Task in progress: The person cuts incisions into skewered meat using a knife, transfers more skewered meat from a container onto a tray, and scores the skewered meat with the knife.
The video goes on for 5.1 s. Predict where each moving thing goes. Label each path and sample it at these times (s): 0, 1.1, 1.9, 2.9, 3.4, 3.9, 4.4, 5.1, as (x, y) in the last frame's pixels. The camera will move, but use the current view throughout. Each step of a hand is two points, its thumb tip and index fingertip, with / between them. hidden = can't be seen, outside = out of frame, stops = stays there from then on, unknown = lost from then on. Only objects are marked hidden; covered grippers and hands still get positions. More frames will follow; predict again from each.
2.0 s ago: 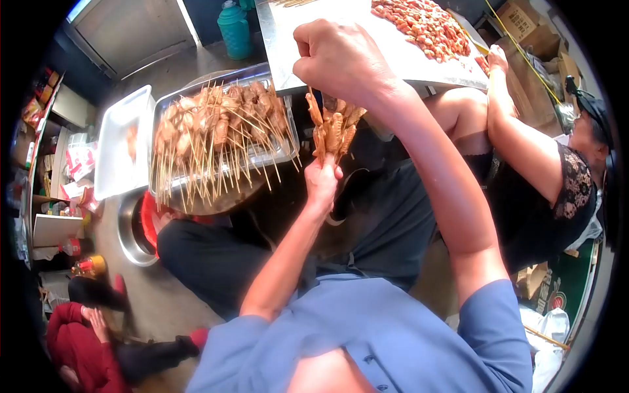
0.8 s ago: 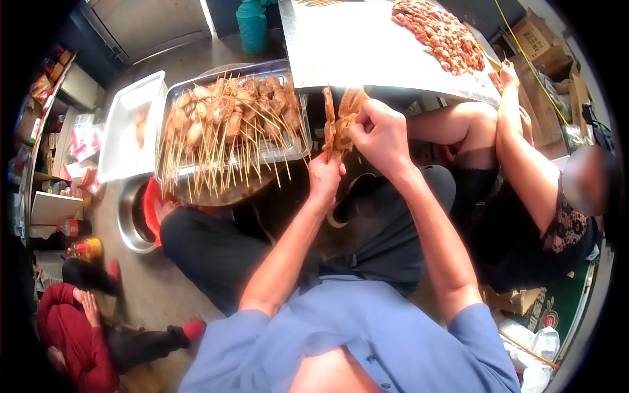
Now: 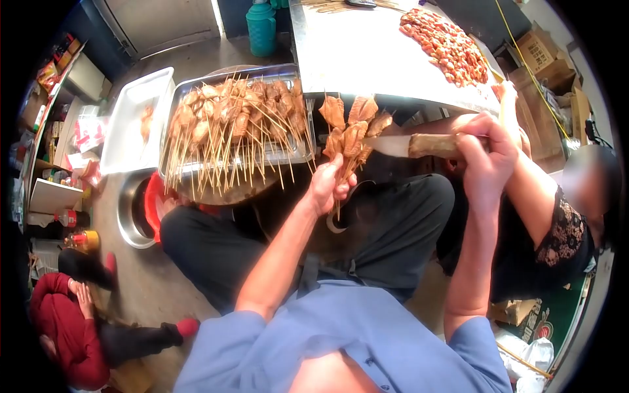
wooden-handled knife: (413, 146) (378, 99) hidden (374, 117) (395, 131) (389, 147) (380, 146) (362, 125)
right hand: (462, 136)/(462, 135) (405, 88)/(419, 95) (365, 89)/(367, 87) (391, 103)/(398, 104) (433, 120)/(435, 121) (429, 136)/(434, 138) (411, 136)/(420, 142) (376, 95)/(382, 93)

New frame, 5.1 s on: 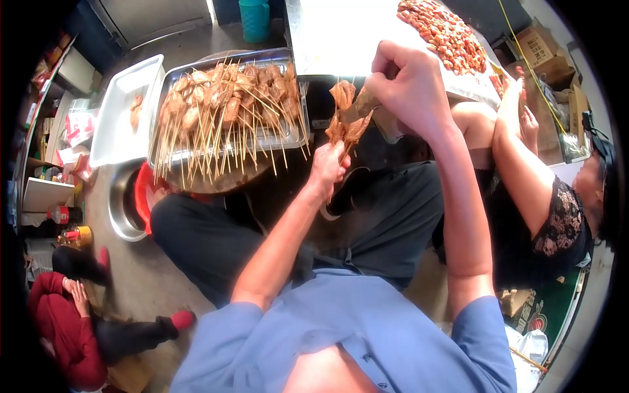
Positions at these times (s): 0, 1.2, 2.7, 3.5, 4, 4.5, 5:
wooden-handled knife: (360, 106) (348, 124) (428, 119) (347, 153) (334, 155) (337, 164) (335, 184)
bunch of meat skewers: (346, 122) (345, 116) (264, 127) (113, 104) (121, 108) stops
left hand: (340, 143)/(345, 151) (335, 140)/(341, 152) (257, 153)/(266, 162) (109, 114)/(112, 118) (118, 119)/(114, 120) (158, 113)/(153, 119) (171, 128)/(161, 139)
right hand: (375, 75)/(381, 74) (363, 121)/(369, 122) (464, 136)/(462, 133) (379, 126)/(383, 130) (364, 126)/(368, 131) (371, 153)/(374, 154) (374, 171)/(376, 173)

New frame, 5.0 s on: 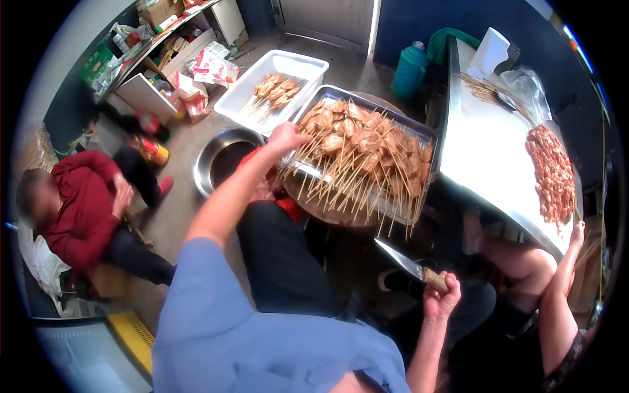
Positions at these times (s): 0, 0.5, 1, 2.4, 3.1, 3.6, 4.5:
wooden-handled knife: (417, 270) (411, 273) (400, 273) (390, 283) (397, 283) (394, 287) (469, 278)
bunch of meat skewers: hidden hidden (318, 120) (317, 120) (349, 130) (346, 138) (412, 193)
left hand: (310, 140)/(296, 142) (300, 137)/(293, 135) (304, 127)/(300, 130) (303, 129)/(308, 130) (338, 153)/(339, 158) (338, 160)/(335, 159) (400, 236)/(398, 231)
right hand: (450, 277)/(451, 279) (446, 281)/(448, 282) (439, 278)/(440, 279) (433, 284)/(434, 286) (439, 287)/(440, 290) (436, 290)/(437, 292) (509, 300)/(510, 300)

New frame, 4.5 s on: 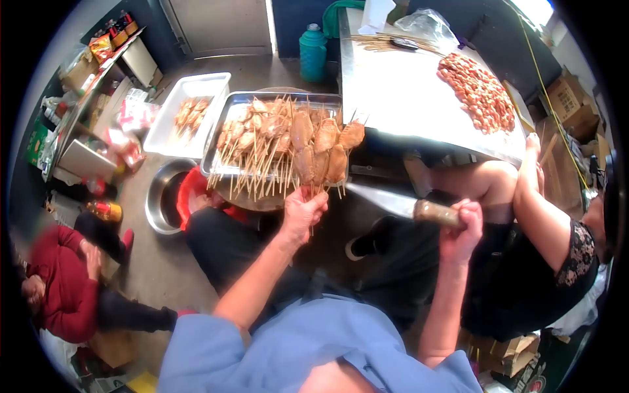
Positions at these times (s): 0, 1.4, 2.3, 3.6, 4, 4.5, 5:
wooden-handled knife: (411, 207) (425, 157) (395, 142) (414, 172) (411, 173) (409, 167) (387, 162)
bunch of meat skewers: (320, 152) (355, 164) stops
left hand: (325, 195)/(322, 191) (362, 200)/(359, 200) (363, 197)/(360, 198) stops
right hand: (466, 212)/(467, 211) (467, 159)/(466, 160) (414, 118)/(415, 121) (452, 167)/(451, 164) (455, 168)/(453, 166) (447, 153)/(444, 152) (404, 142)/(404, 143)

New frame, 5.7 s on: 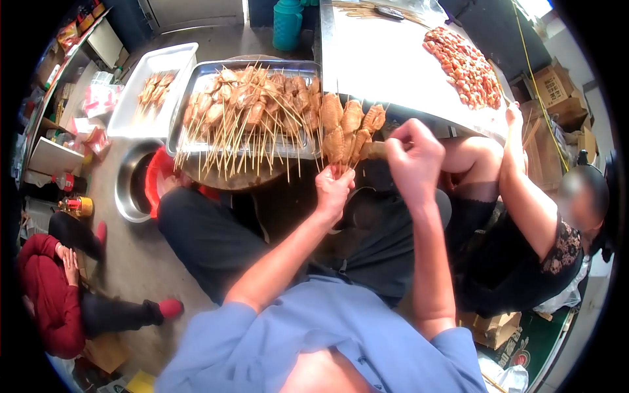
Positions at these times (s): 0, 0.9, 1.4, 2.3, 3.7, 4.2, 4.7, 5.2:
wooden-handled knife: (369, 150) (370, 159) (369, 151) (423, 127) (388, 123) (381, 132) (388, 120) (370, 102)
bunch of meat skewers: (346, 134) (347, 136) (349, 133) (351, 138) (349, 142) (351, 145) (351, 131) (349, 120)
left hand: (353, 170)/(350, 171) (352, 170)/(348, 170) (356, 168)/(351, 169) (348, 170)/(351, 176) (348, 173)/(349, 182) (348, 175)/(349, 184) (347, 161)/(350, 169) (348, 147)/(349, 154)
right hand: (396, 139)/(401, 140) (398, 149)/(402, 150) (381, 148)/(383, 143) (458, 120)/(462, 118) (407, 103)/(407, 104) (402, 119)/(401, 118) (412, 114)/(412, 113) (379, 96)/(379, 94)

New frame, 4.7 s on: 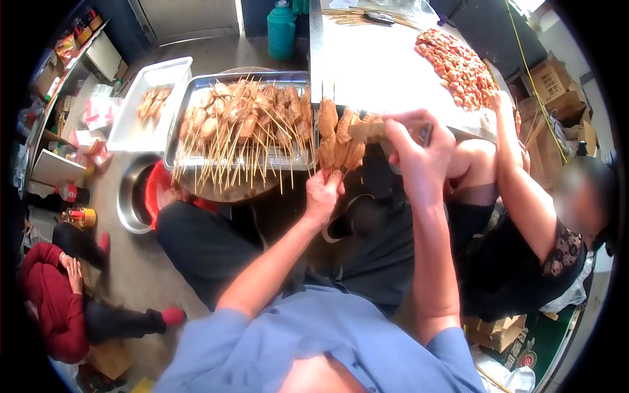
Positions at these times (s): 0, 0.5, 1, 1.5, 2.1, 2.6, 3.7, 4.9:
wooden-handled knife: (370, 131) (356, 111) (400, 146) (395, 141) (363, 130) (359, 147) (384, 145) (384, 140)
bunch of meat skewers: (341, 140) (339, 130) (347, 128) (347, 128) (348, 129) (352, 128) (351, 129) (355, 134)
left hand: (338, 171)/(341, 179) (339, 157)/(340, 164) (345, 158)/(346, 165) (346, 158)/(346, 165) (346, 159)/(346, 164) (346, 157)/(347, 163) (346, 158)/(345, 164) (339, 154)/(349, 166)
right hand: (394, 123)/(394, 121) (364, 105)/(364, 103) (436, 139)/(441, 136) (428, 131)/(430, 127) (370, 117)/(371, 118) (376, 140)/(378, 139) (410, 142)/(414, 138) (415, 136)/(422, 131)

